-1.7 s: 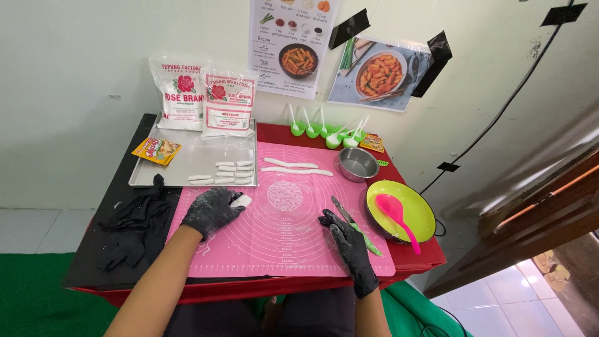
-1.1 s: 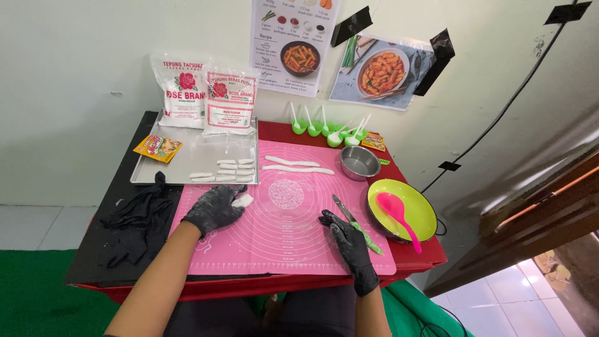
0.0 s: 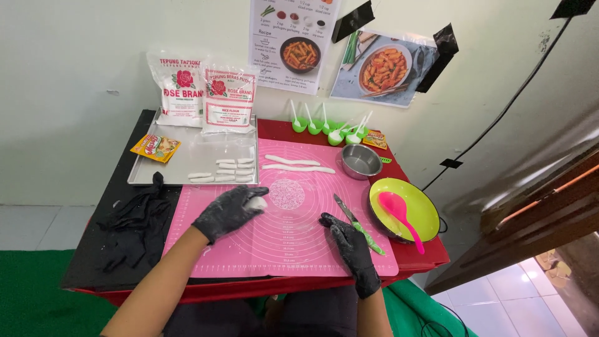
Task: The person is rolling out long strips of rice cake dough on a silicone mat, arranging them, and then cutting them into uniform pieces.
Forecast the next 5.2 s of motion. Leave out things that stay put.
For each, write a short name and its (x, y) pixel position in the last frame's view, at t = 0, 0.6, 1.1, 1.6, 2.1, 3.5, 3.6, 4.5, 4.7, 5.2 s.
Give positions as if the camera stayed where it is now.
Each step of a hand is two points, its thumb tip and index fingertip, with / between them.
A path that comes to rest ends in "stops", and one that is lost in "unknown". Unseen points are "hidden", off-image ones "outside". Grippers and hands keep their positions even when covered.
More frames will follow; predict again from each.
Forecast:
small white dough lump: (256, 203) hidden hidden (297, 219) (297, 219) (293, 222) (297, 224) stops
left hand: (266, 209)/(267, 190) (298, 225)/(302, 204) (324, 239)/(303, 206) (297, 205)/(291, 190) (293, 216)/(290, 201) (291, 209)/(289, 208) (289, 200)/(282, 203) (294, 212)/(283, 211) (292, 217)/(286, 216) (292, 231)/(287, 218)
right hand: (327, 224)/(321, 217) (328, 224)/(321, 220) (325, 224)/(321, 221) (331, 229)/(322, 220) (307, 219)/(303, 208) (300, 215)/(296, 210) (310, 213)/(301, 205) (318, 216)/(306, 207) (296, 225)/(293, 216) (293, 234)/(298, 224)

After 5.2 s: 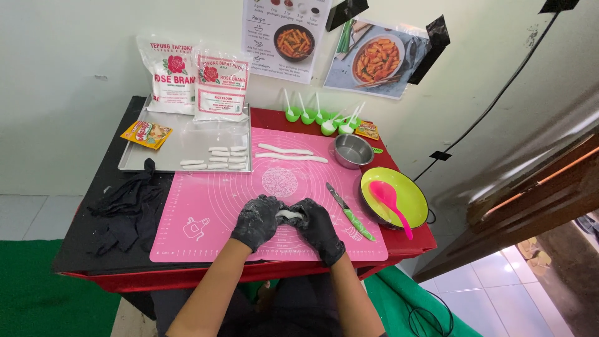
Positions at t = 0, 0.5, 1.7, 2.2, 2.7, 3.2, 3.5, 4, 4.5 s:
small white dough lump: (288, 214) (298, 185) (306, 181) (285, 195) (287, 208) (289, 221) (291, 229) hidden hidden
left hand: (284, 218)/(279, 206) (294, 183)/(290, 185) (260, 148)/(277, 157) (250, 150)/(265, 154) (237, 145)/(263, 155) (242, 142)/(266, 154) (240, 143)/(265, 154) (224, 145)/(259, 150) (218, 147)/(254, 155)
right hand: (285, 221)/(290, 211) (297, 192)/(299, 177) (310, 163)/(308, 187) (300, 175)/(291, 175) (264, 179)/(271, 158) (272, 205)/(275, 182) (283, 230)/(291, 197) (260, 198)/(268, 173) (253, 172)/(259, 146)

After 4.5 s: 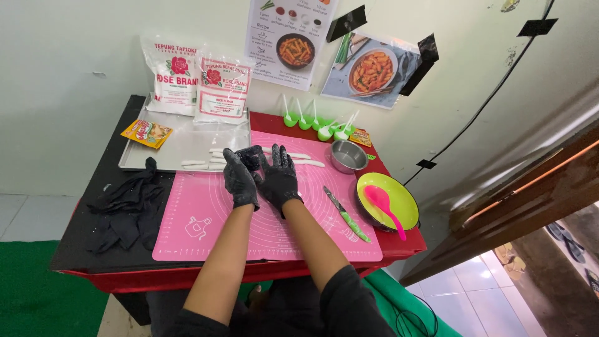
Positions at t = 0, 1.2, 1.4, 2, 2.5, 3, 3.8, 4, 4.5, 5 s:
left hand: (224, 148)/(257, 156) (228, 146)/(255, 146) (227, 146)/(254, 144) (228, 148)/(254, 144) (227, 149)/(253, 145) (227, 149)/(253, 144) (226, 150)/(253, 145) (227, 149)/(255, 145) (227, 148)/(254, 148) (227, 148)/(258, 150)
right hand: (253, 174)/(258, 149) (255, 186)/(263, 162) (255, 190)/(262, 167) (263, 203)/(267, 181) (280, 205)/(284, 185) (272, 207)/(268, 190) (271, 223)/(270, 193) (266, 210)/(269, 184) (264, 176)/(261, 158) (260, 196)/(258, 173)

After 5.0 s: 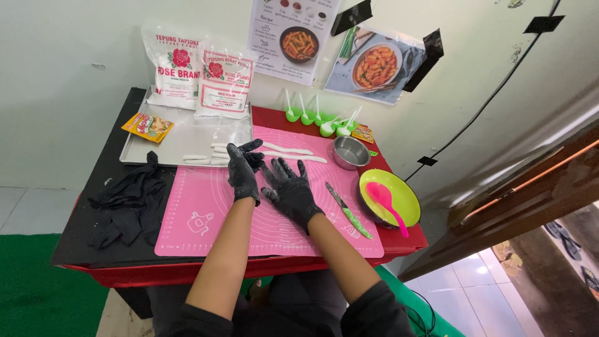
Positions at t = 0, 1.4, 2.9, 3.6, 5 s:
small white dough lump: hidden (292, 195) hidden (301, 184) (293, 193)
left hand: (230, 142)/(260, 145) (239, 145)/(265, 145) (245, 147)/(269, 149) stops
right hand: (262, 191)/(260, 167) (301, 170)/(301, 157) (271, 197)/(268, 185) (302, 178)/(300, 169) (297, 196)/(286, 186)

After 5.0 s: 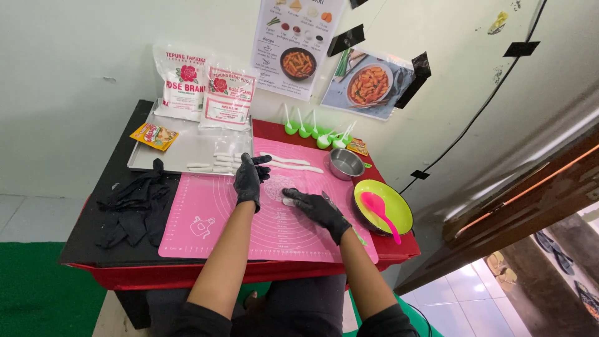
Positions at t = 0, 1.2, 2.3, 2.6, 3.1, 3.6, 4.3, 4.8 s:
small white dough lump: (289, 200) (287, 185) (275, 181) (276, 181) (274, 172) (307, 189) (304, 184) (268, 182)
left hand: (245, 155)/(268, 157) (288, 169)/(292, 170) (257, 162)/(282, 157) (260, 161)/(282, 157) (245, 154)/(279, 146) (250, 153)/(256, 142) (250, 152)/(264, 150) (265, 164)/(272, 167)
right hand: (293, 202)/(283, 193) (340, 145)/(344, 154) (296, 181)/(284, 166) (295, 195)/(282, 170) (298, 168)/(295, 156) (312, 173)/(303, 179) (321, 167)/(300, 170) (317, 164)/(286, 160)

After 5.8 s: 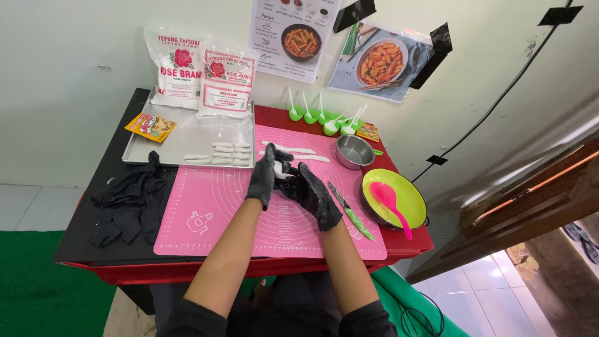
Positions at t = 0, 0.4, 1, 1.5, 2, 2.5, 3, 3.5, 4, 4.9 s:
small white dough lump: (280, 170) (292, 172) (274, 197) (273, 196) (268, 195) (291, 179) (287, 190) hidden hidden hidden
left hand: (272, 148)/(288, 160) (290, 154)/(290, 147) (253, 150)/(241, 139) (218, 148)/(223, 140) (220, 147)/(226, 140) (218, 147)/(231, 140) (218, 149)/(233, 140) (221, 149)/(236, 139) (223, 146)/(239, 137) (226, 146)/(244, 137)
right hand: (299, 160)/(281, 165) (305, 166)/(298, 163) (277, 182)/(275, 172) (268, 210)/(263, 182) (264, 203)/(262, 186) (288, 183)/(285, 166) (282, 167)/(281, 175) (266, 189)/(264, 173) (269, 209)/(263, 196) (261, 203)/(260, 183)

